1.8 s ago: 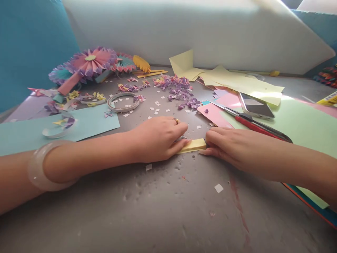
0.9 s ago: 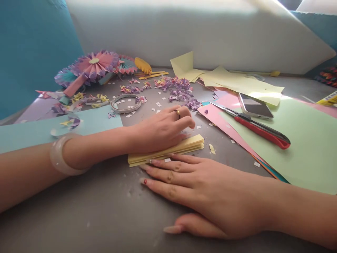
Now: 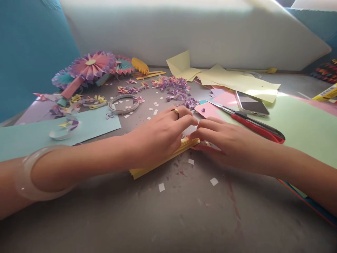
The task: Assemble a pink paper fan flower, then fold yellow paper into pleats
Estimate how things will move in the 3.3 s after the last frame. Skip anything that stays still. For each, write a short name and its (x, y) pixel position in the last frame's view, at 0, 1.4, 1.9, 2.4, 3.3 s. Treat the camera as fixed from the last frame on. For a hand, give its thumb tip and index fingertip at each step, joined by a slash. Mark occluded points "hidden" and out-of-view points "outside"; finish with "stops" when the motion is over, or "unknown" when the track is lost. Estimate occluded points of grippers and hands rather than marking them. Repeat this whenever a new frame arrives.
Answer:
red and black utility knife: (250, 123) hidden (206, 128) (189, 146) hidden
left hand: (183, 133)/(195, 128) (184, 150)/(202, 143) (182, 147)/(200, 142) (181, 147)/(195, 144) (180, 148)/(195, 142)

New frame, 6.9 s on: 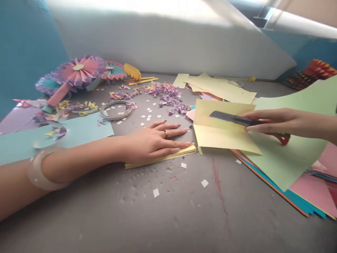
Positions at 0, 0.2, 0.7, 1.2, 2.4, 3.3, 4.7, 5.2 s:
pleated yellow paper strip: (161, 159) (162, 158) (164, 153) (164, 154) (164, 153) (161, 149) (173, 149) (174, 147)
left hand: (176, 150)/(192, 146) (176, 150)/(192, 146) (177, 148)/(192, 143) (170, 170)/(170, 138) (168, 153)/(163, 146) (181, 136)/(161, 149) unknown

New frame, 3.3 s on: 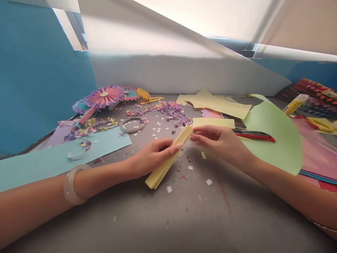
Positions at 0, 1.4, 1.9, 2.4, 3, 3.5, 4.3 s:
pleated yellow paper strip: (170, 157) (180, 158) (180, 156) (182, 163) (179, 202) (173, 201) (181, 175)
right hand: (192, 139)/(189, 132) (186, 140)/(195, 144) (187, 138)/(195, 141) (186, 142)/(193, 148) (182, 151)/(192, 166) (186, 151)/(193, 164) (180, 158)/(180, 163)

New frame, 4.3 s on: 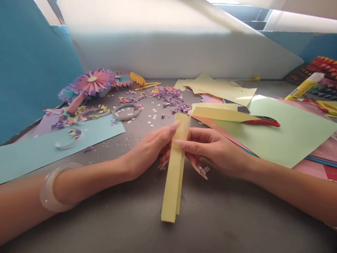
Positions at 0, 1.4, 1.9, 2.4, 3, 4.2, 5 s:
pleated yellow paper strip: (175, 165) (172, 142) (174, 128) (171, 127) (163, 125) (195, 155) (204, 189)
thin yellow paper sliver: hidden hidden (196, 126) (191, 134) (187, 141) hidden (179, 131)
left hand: (179, 125)/(178, 147) (176, 123)/(176, 140) (180, 124)/(181, 140) (178, 121)/(175, 138) (171, 115)/(164, 141) (182, 154)/(173, 104) (181, 141)/(177, 144)
right hand: (174, 146)/(175, 152) (173, 142)/(182, 153) (176, 140)/(187, 151) (170, 157)/(182, 163) (186, 128)/(197, 133) (205, 151)/(178, 152) (203, 183)/(178, 186)

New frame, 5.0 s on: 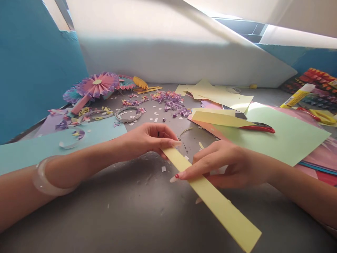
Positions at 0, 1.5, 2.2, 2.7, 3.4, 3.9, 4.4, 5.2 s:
pleated yellow paper strip: (203, 188) (174, 153) (173, 153) (174, 151) (178, 151) (177, 153) (171, 156) (174, 153)
left hand: (182, 144)/(178, 146) (167, 148)/(176, 147) (157, 134)/(177, 140) (169, 157)/(176, 140) (148, 168)/(180, 161) (146, 166)/(180, 153) (149, 150)/(170, 145) (164, 150)/(173, 144)
right hand: (202, 182)/(178, 185) (185, 156)/(194, 167) (186, 154)/(196, 164) (186, 156)/(198, 166) (186, 168)/(191, 168) (198, 171)/(190, 166) (202, 146)/(199, 133) (173, 158)/(194, 174)

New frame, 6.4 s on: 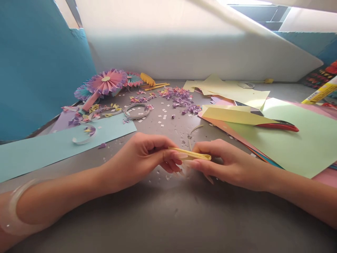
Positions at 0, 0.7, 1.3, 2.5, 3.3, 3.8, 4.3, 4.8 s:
pleated yellow paper strip: (190, 155) (187, 151) (185, 148) (183, 147) (152, 112) (149, 116) (146, 108) hidden
large yellow paper sheet: (233, 91) (233, 91) (233, 91) (233, 91) (233, 91) (232, 76) hidden (229, 193)
left hand: (181, 153)/(183, 162) (176, 151)/(180, 158) (178, 146)/(181, 154) (176, 153)/(179, 126) (150, 116)/(150, 114) (154, 127)/(159, 125) (161, 119)/(161, 92) (140, 98)/(154, 109)
right hand: (185, 167)/(202, 176) (188, 157)/(197, 169) (192, 154)/(189, 160) (191, 153)/(190, 157) (236, 87)/(233, 87) (230, 93)/(226, 90) unknown

